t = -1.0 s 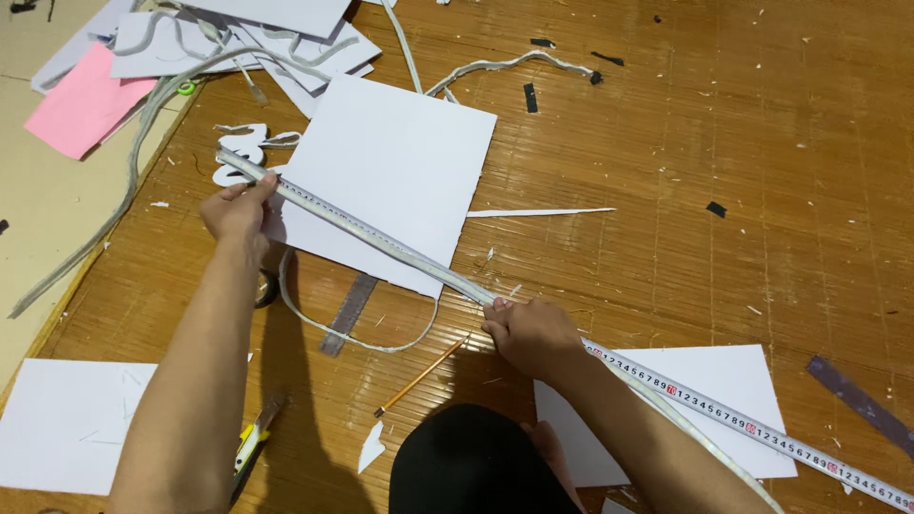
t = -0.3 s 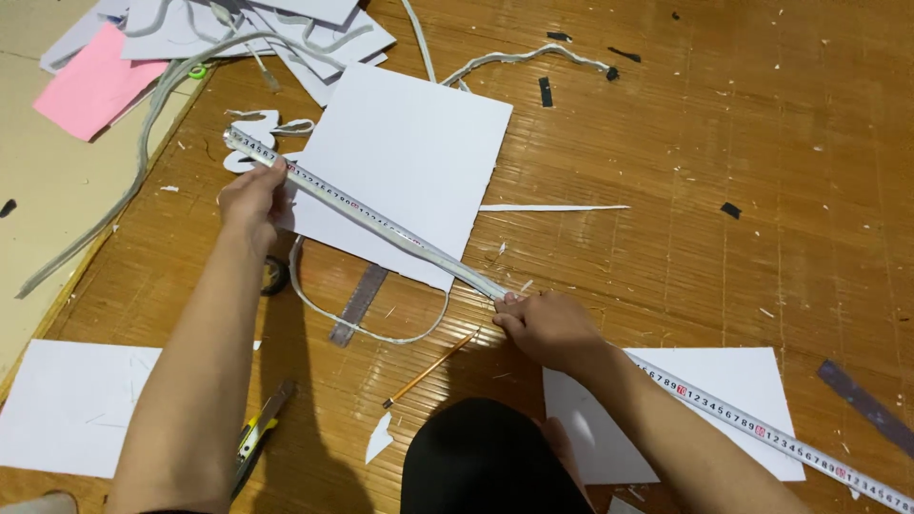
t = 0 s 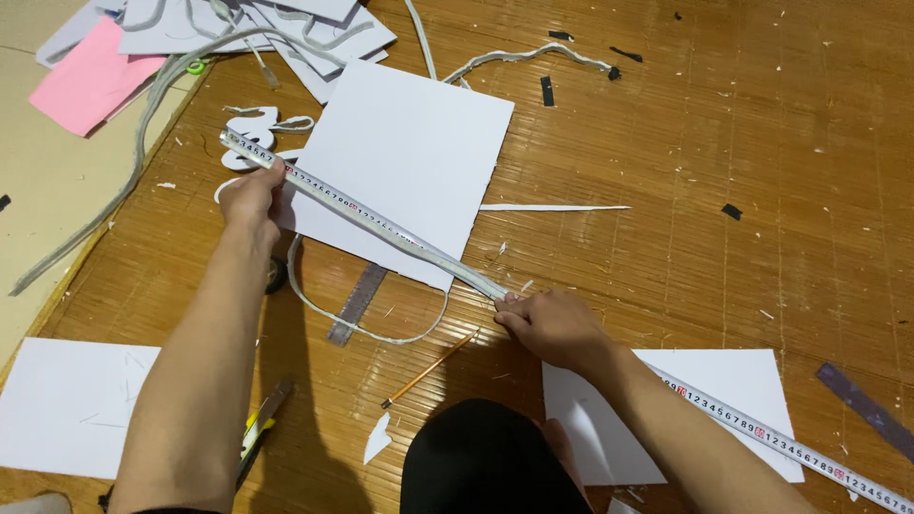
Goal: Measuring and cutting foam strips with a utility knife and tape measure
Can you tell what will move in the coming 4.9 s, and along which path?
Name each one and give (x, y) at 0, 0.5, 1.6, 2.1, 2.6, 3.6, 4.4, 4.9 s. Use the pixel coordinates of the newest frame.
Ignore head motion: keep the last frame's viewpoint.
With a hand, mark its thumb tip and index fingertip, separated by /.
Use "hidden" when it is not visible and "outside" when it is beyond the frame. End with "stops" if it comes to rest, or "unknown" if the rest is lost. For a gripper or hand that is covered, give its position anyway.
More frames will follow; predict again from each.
long white flexible strip: (478, 281) (478, 280) (612, 346) (634, 364) (598, 346) (577, 350) (543, 347) (543, 350)
orange and black tape measure: (493, 290) (498, 289) (725, 410) stops
left hand: (283, 159)/(274, 166) (288, 159)/(275, 170) outside/(827, 496) outside/(866, 484) (848, 503)/(839, 476) outside/(802, 498) (782, 491)/(767, 469) (772, 485)/(757, 476)
right hand: (497, 313)/(491, 311) (509, 327)/(499, 298) outside outside outside (894, 505)/(870, 501) (879, 501)/(868, 499) (890, 510)/(889, 508)

